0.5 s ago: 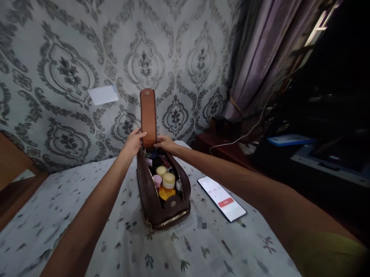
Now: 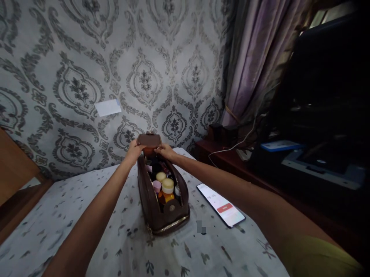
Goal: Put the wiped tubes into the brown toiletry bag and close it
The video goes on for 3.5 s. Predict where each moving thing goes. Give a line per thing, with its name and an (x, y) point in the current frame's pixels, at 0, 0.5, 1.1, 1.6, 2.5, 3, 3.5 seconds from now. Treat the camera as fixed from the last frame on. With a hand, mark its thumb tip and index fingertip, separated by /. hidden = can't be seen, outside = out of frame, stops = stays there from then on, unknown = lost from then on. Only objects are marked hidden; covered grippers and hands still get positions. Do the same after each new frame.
left hand: (149, 142)/(148, 141) (151, 150)/(153, 148) (150, 158)/(155, 154) (152, 174)/(153, 158) (163, 207)/(158, 183) (161, 209)/(158, 185) (143, 149)/(144, 156)
right hand: (151, 148)/(151, 149) (152, 147)/(151, 145) (157, 156)/(153, 152) (160, 158)/(155, 153) (170, 174)/(166, 163) (166, 200)/(168, 181) (167, 203)/(167, 184)

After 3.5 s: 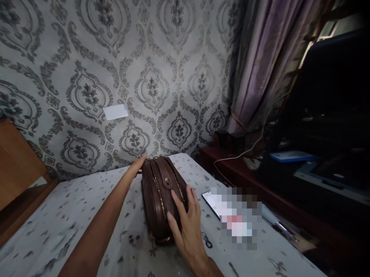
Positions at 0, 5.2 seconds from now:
right hand: (172, 211)/(172, 191) (149, 182)/(152, 167)

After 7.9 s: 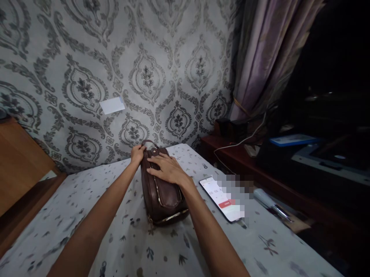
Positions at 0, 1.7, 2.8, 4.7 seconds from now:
right hand: (147, 170)/(147, 160) (146, 170)/(147, 160) (146, 170)/(147, 159) (153, 183)/(152, 171)

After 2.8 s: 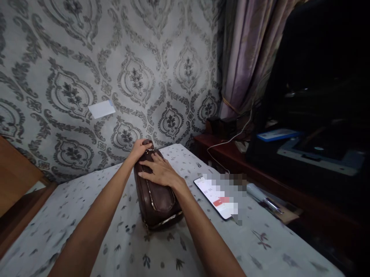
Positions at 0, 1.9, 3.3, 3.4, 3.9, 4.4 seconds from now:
right hand: (138, 174)/(139, 163) (146, 187)/(144, 175) (155, 193)/(150, 177) (156, 193)/(149, 177) (165, 184)/(158, 171) (160, 187)/(156, 175)

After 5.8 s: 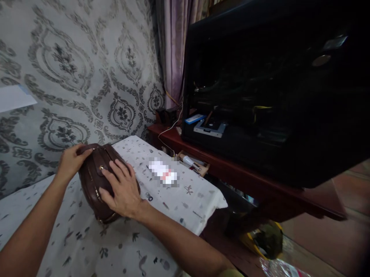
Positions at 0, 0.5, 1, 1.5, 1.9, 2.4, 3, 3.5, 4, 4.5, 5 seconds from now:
left hand: (92, 149)/(90, 149) (87, 152)/(84, 156) (83, 152)/(81, 158) (85, 153)/(86, 155) (85, 157)/(87, 159) (84, 157)/(84, 163) (85, 159)/(85, 163) (102, 148)/(100, 148) (106, 147)/(101, 147) stops
right hand: (98, 190)/(101, 171) (92, 197)/(98, 175) (90, 202)/(98, 175) (93, 197)/(97, 174) (94, 197)/(97, 175) (95, 195)/(93, 181) (95, 195)/(94, 180) (100, 190)/(102, 171) stops

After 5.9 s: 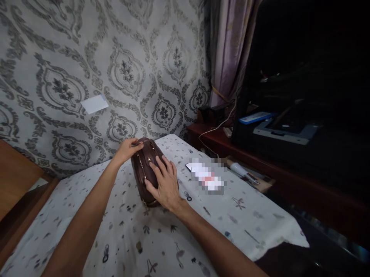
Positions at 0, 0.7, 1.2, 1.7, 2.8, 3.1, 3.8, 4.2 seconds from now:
left hand: (145, 145)/(141, 147) (137, 151)/(134, 156) (140, 161)/(141, 153) (139, 167)/(140, 152) (138, 151)/(140, 151) (138, 152)/(138, 151) (155, 146)/(154, 146) (152, 142)/(149, 146)
right hand: (147, 179)/(149, 164) (148, 179)/(143, 168) stops

